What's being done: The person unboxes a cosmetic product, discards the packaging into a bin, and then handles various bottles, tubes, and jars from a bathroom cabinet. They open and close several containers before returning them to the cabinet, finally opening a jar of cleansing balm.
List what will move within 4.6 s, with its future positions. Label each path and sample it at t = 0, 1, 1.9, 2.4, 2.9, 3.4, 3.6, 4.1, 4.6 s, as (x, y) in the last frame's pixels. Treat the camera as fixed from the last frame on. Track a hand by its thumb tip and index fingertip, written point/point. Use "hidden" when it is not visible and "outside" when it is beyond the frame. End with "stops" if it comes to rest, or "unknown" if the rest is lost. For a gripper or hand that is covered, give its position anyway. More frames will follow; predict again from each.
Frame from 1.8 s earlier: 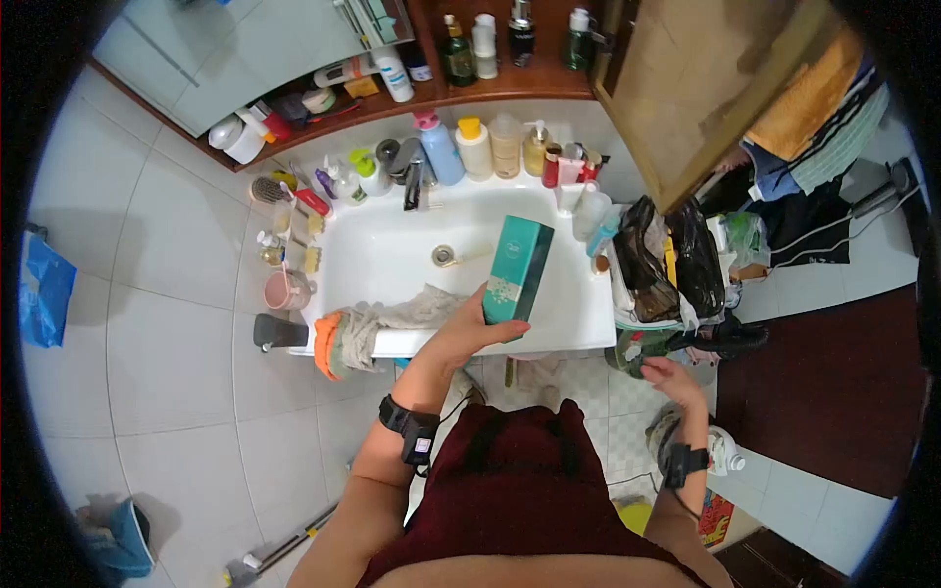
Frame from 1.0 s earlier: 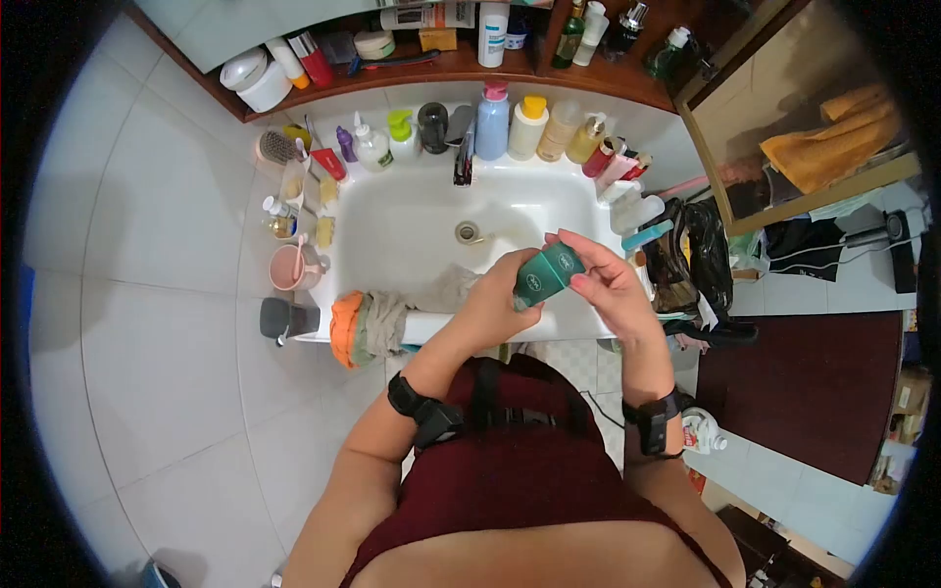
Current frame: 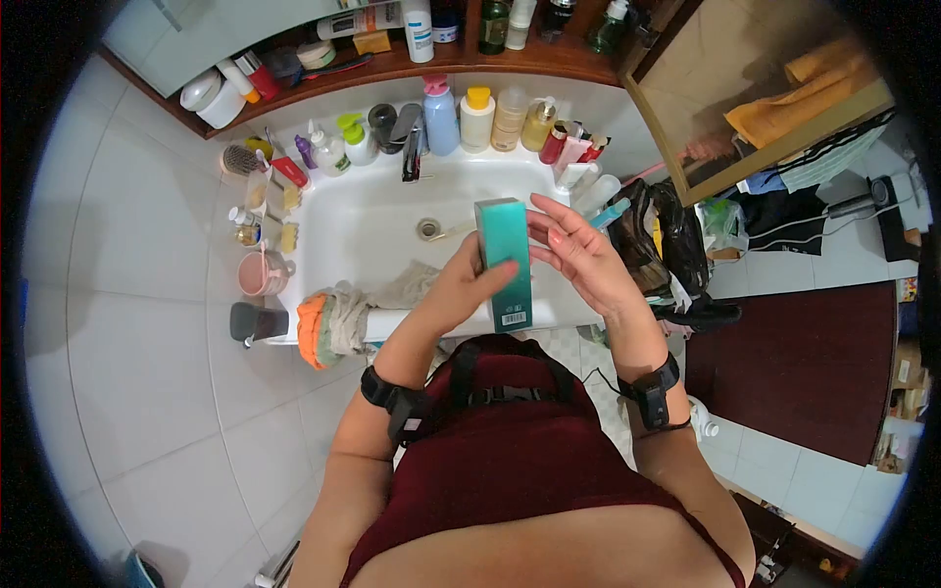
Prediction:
teal cosmetic box: (504, 262) (460, 221) (444, 190) (455, 197) (477, 202) (471, 213) (457, 218) (471, 225) (451, 237)
left hand: (512, 261)/(513, 233) (445, 198)/(468, 203) (396, 184)/(444, 168) (430, 187)/(472, 181) (438, 186)/(485, 181) (433, 180)/(487, 183) (426, 181)/(494, 180) (434, 199)/(483, 208) (437, 238)/(469, 204)
right hand: (549, 233)/(535, 199) (518, 242)/(520, 224) (525, 229)/(517, 235) (526, 227)/(528, 232) (542, 199)/(544, 205) (562, 195)/(559, 202) (569, 191)/(566, 197) (508, 269)/(510, 263) (538, 211)/(537, 222)

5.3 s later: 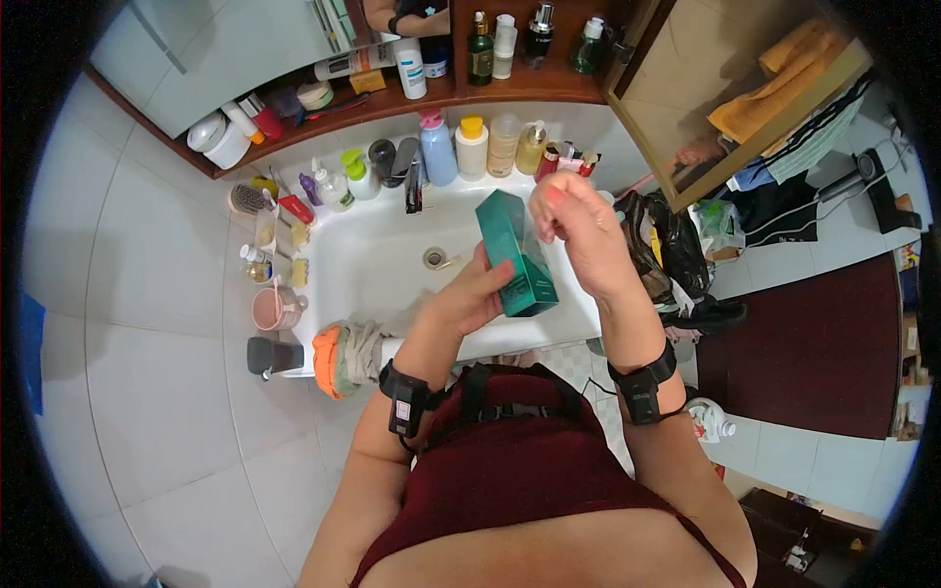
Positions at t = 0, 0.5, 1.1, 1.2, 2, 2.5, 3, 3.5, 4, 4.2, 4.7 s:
teal cosmetic box: (515, 253) (513, 233) (508, 235) (499, 244) (463, 233) (468, 243) (487, 216) (501, 232) (484, 230) (484, 227) (491, 231)
clear plastic wrap: (537, 232) (581, 191) (657, 160) (665, 157) (490, 171) (557, 184) (520, 203) (540, 210) (525, 225) hidden hidden
left hand: (505, 260)/(521, 230) (510, 256)/(502, 219) (490, 272)/(514, 232) (468, 284)/(502, 239) (452, 272)/(456, 229) (469, 283)/(459, 238) (506, 260)/(479, 199) (500, 245)/(479, 189) (501, 237)/(470, 199) (507, 242)/(481, 206) (504, 252)/(491, 212)
right hand: (549, 190)/(543, 210) (657, 144)/(656, 170) (701, 111)/(693, 124) (722, 110)/(715, 124) (495, 158)/(485, 157) (551, 131)/(554, 151) (492, 222)/(495, 177) (509, 233)/(500, 183) (510, 235)/(502, 201) (514, 240)/(503, 219) (529, 248)/(511, 227)

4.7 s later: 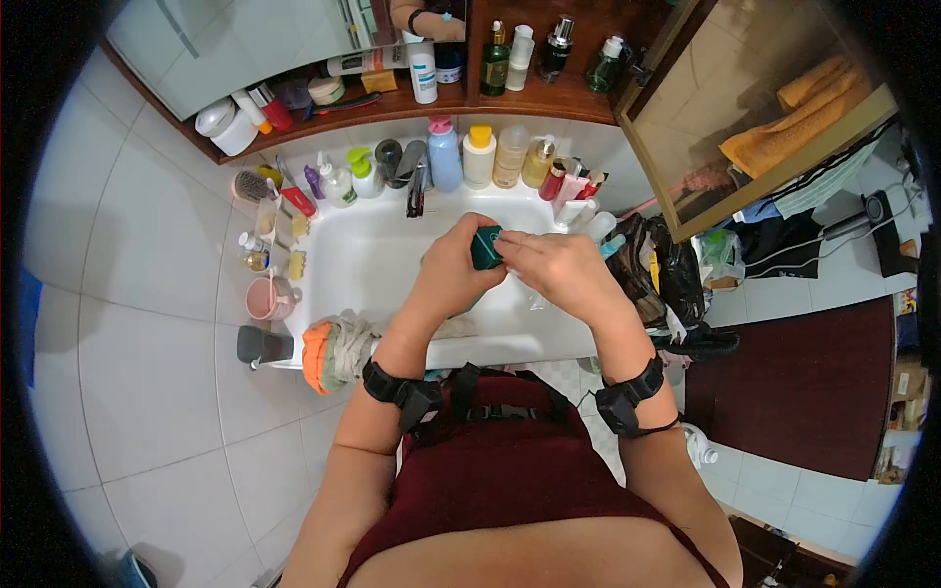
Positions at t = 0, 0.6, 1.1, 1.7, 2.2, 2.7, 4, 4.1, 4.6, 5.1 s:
teal cosmetic box: (487, 248) (487, 273) (491, 274) (519, 269) (526, 276) (526, 275) (501, 256) (502, 255) (503, 257) (506, 272)
clear plastic wrap: hidden hidden hidden (544, 260) (550, 272) (553, 264) (545, 264) (552, 263) (561, 288) hidden
left hand: (499, 270)/(489, 228) (514, 269)/(491, 225) (517, 269)/(491, 208) (525, 302)/(515, 194) (525, 305)/(530, 199) (533, 311)/(531, 203) (513, 281)/(492, 195) (512, 278)/(488, 194) (506, 275)/(497, 197) (512, 289)/(510, 209)
right hand: (523, 269)/(507, 246) (522, 262)/(508, 226) (525, 258)/(515, 221) (528, 294)/(525, 243) (537, 302)/(540, 255) (540, 299)/(546, 255) (546, 267)/(532, 258) (553, 268)/(534, 259) (549, 259)/(527, 248) (531, 269)/(525, 260)

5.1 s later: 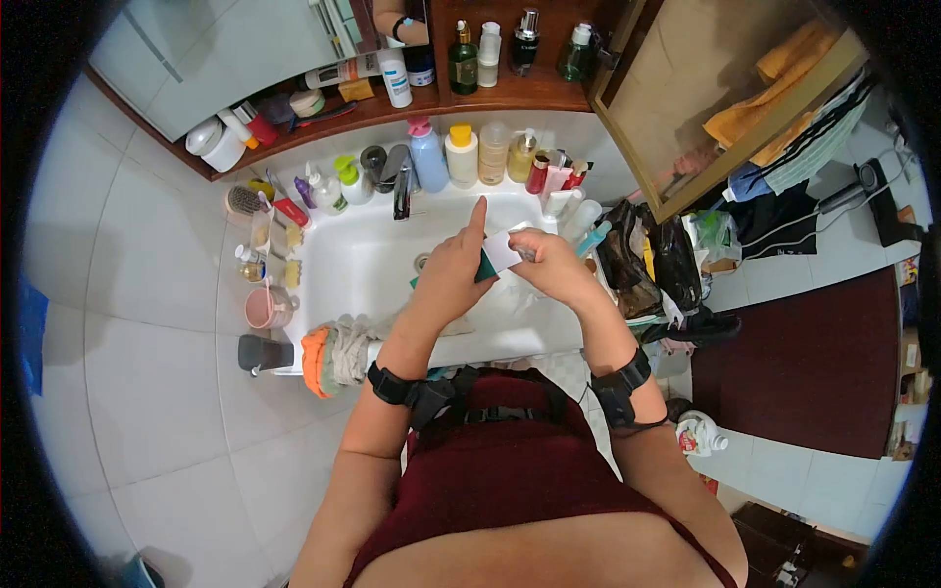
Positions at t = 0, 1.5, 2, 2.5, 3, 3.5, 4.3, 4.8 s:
teal cosmetic box: (485, 263) (437, 277) (512, 264) (496, 272) (497, 271) (485, 270) (448, 262) (465, 237)
teal bottle with gold cap: hidden hidden hidden hidden hidden (572, 229) (555, 177) (554, 83)
left hand: (493, 280)/(482, 200) (492, 300)/(515, 243) (498, 292)/(517, 213) (510, 288)/(525, 224) (518, 289)/(528, 220) (506, 284)/(515, 227) (474, 259)/(463, 200) (484, 240)/(470, 184)
right hand: (511, 259)/(504, 251) (500, 297)/(505, 283) (523, 264)/(519, 243) (530, 252)/(526, 242) (546, 239)/(541, 233) (551, 227)/(543, 228) (584, 147)/(569, 139) (567, 72)/(567, 61)

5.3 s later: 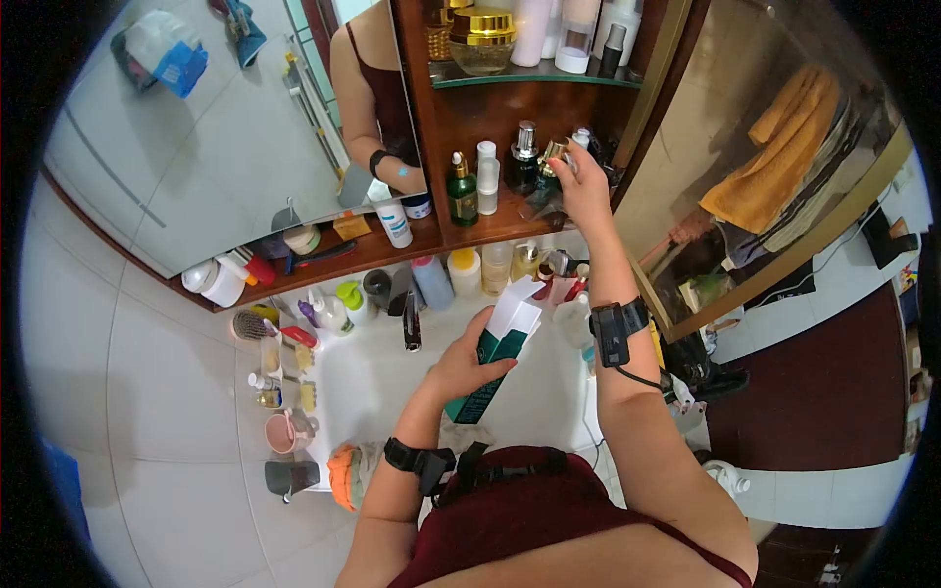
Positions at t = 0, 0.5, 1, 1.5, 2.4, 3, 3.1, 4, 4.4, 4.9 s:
teal bottle with gold cap: (547, 176) (553, 167) (559, 157) stops
green dropper bottle: (462, 194) (462, 194) (462, 194) (462, 194) (462, 194) (462, 199) (462, 199) (524, 232) (527, 226) (506, 219)
right hand: (549, 162)/(560, 142) (528, 196)/(561, 166) (543, 184)/(567, 160) (554, 187)/(573, 163) (547, 184)/(570, 180) (452, 176)/(468, 161) (450, 175)/(466, 165) (550, 182)/(538, 182) (542, 190)/(536, 183) (505, 187)/(512, 177)

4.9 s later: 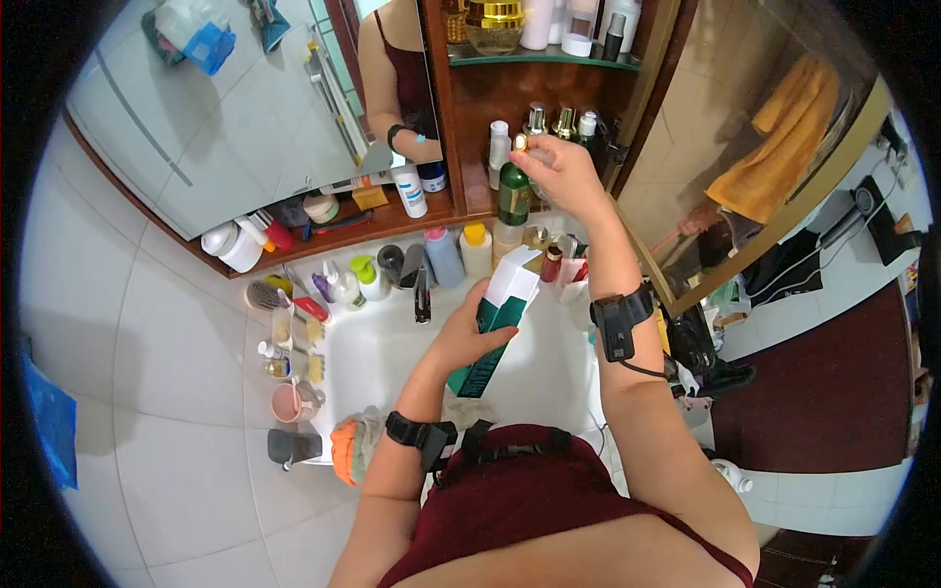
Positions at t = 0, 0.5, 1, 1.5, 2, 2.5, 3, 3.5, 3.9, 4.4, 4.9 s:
teal cosmetic box: (493, 331) (485, 307) (482, 310) (485, 307) (493, 312) stops
green dropper bottle: (515, 188) (504, 180) (474, 161) (473, 153) stops
small white bottle: (497, 159) (497, 159) (497, 159) (497, 159) (497, 159) (500, 155) (554, 158) (572, 157) (523, 156) (518, 151) (517, 147)
left hand: (515, 331)/(496, 279) (503, 317)/(487, 272) stops
right hand: (514, 156)/(521, 149) (504, 146)/(513, 137) (462, 126)/(480, 131) (470, 122)/(478, 119) (489, 194)/(483, 181) (495, 173)/(517, 178) (545, 173)/(563, 181) (562, 168)/(578, 180) (514, 170)/(534, 178) (512, 163)/(535, 170) (518, 154)/(532, 161)

